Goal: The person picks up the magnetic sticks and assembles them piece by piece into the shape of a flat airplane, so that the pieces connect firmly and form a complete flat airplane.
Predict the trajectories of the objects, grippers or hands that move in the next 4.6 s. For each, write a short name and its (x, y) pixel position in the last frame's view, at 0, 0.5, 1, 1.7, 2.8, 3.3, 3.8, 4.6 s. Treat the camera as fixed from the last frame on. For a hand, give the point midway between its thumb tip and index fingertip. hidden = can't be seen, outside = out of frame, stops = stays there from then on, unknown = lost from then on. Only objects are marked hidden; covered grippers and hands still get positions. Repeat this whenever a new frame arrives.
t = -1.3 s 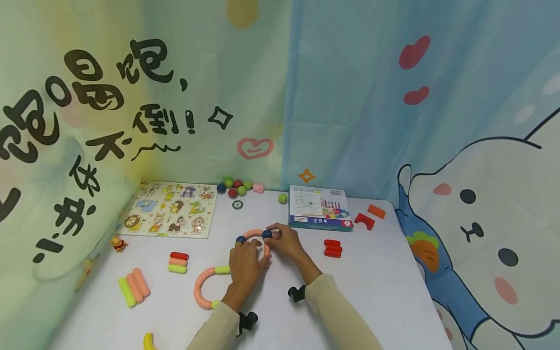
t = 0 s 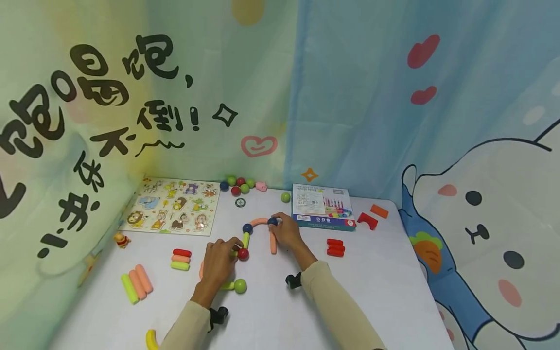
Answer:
red magnetic ball: (235, 191) (235, 191) (235, 191) (235, 191) (234, 209) (253, 233) (274, 257) (274, 258)
left hand: (248, 248) (241, 249) (216, 250) (240, 198) (243, 209) (262, 231) (282, 254) (231, 242)
right hand: (278, 220) (277, 220) (277, 220) (277, 221) (280, 223) (280, 234) (281, 234) (282, 239)

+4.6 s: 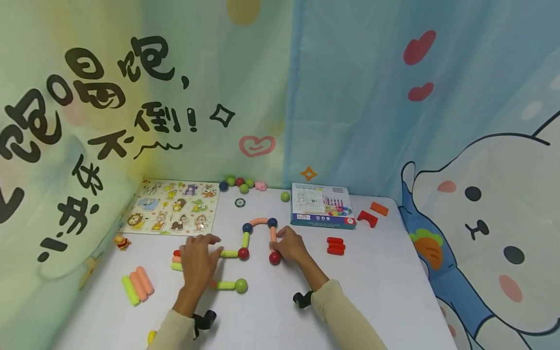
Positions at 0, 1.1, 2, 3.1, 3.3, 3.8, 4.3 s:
magnetic stick and ball assembly: (241, 254) (241, 254) (243, 254) (242, 246) (244, 241) stops
long pink magnetic stick: (273, 237) (273, 237) (270, 234) (269, 228) (272, 223) stops
red magnetic ball: (275, 258) (275, 258) (271, 254) (269, 246) (272, 241) stops
short red magnetic stick: (178, 253) (248, 247) (259, 255) (257, 246) (259, 241) stops
left hand: (230, 242) (254, 246) (265, 250) (246, 273) (248, 267) (205, 255) (194, 258)
right hand: (281, 238) (281, 240) (279, 236) (278, 234) (280, 229) (278, 229) (253, 255)

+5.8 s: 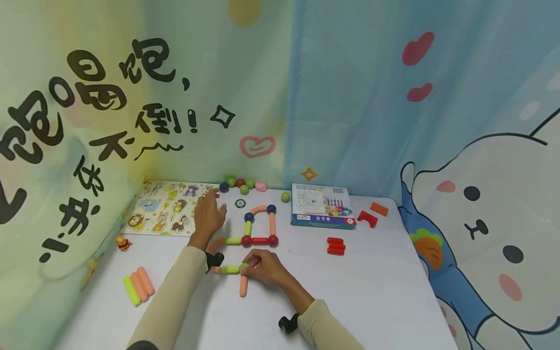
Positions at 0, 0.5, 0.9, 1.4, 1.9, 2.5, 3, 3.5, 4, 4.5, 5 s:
blue magnetic ball: (224, 187) (224, 187) (226, 203) (229, 226) (231, 294) (241, 304) (244, 303) (244, 303) (244, 303) (244, 303) (244, 299)
yellow curved magnetic stick: (155, 344) (155, 344) (155, 344) (155, 344) (155, 344) (155, 344) (155, 344) hidden hidden hidden (229, 334)
left hand: (231, 197) (233, 186) (237, 196) (243, 222) (244, 289) (253, 299) (234, 283) (212, 252) (202, 258) unknown

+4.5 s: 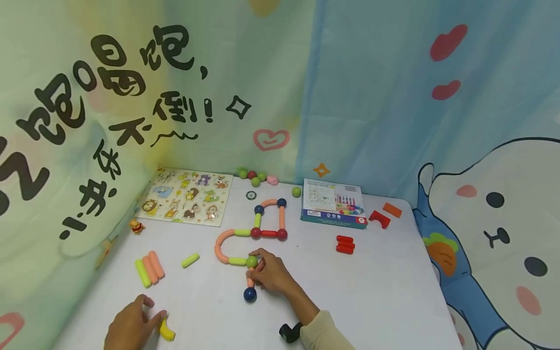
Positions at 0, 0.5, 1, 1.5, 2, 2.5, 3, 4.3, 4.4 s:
yellow curved magnetic stick: hidden (235, 323) (242, 319) (263, 317) (266, 299) stops
green magnetic ball: (297, 192) (297, 192) (297, 192) (297, 192) (297, 192) (297, 192) (297, 192) (295, 225) (297, 233)
right hand: (256, 261) (258, 258) (260, 300) (271, 316) (272, 298) (269, 296) (278, 262) (299, 223) (300, 229)

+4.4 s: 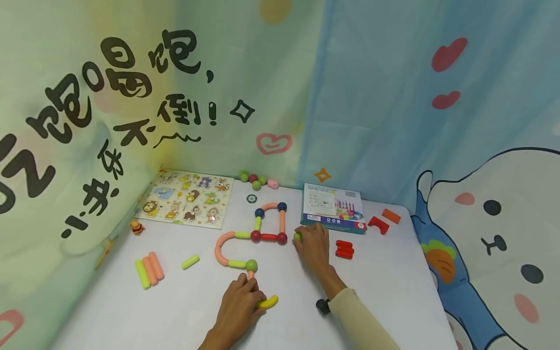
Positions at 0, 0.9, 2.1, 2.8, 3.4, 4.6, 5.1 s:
yellow curved magnetic stick: (269, 303) (267, 311) (265, 314) (264, 315) (264, 315) (264, 315) (272, 314)
green magnetic ball: (297, 236) (283, 300) (282, 306) stops
long pink magnetic stick: (157, 265) hidden hidden hidden (167, 251) (279, 268) (281, 273)
left hand: (272, 302) (273, 306) (268, 301) (194, 255) (179, 246) (285, 273) (288, 307)
right hand: (300, 233) (287, 296) (284, 302) (284, 303) (285, 303) (293, 276) (289, 267)

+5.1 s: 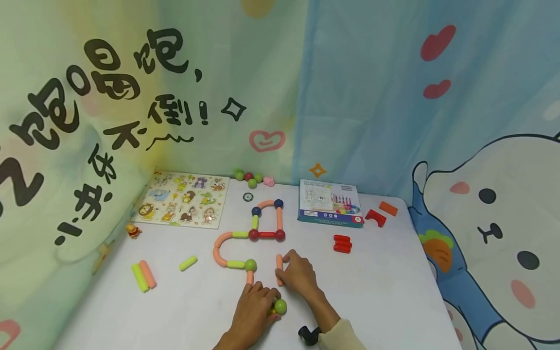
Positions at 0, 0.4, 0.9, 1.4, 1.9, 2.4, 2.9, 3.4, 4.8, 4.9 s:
long pink magnetic stick: (279, 270) (284, 285) stops
green magnetic ball: (252, 183) (252, 183) (252, 183) (252, 183) (252, 183) (252, 183) (252, 183) hidden (285, 263) (284, 263)
left hand: (287, 304) (286, 306) (287, 308) (286, 306) (271, 288) (260, 226) (259, 187) (259, 185) (295, 260) (293, 260)
right hand: (287, 264) (292, 278) (291, 277) (288, 282) (287, 282) (288, 282) (289, 284) (289, 285) (292, 275) (293, 275)

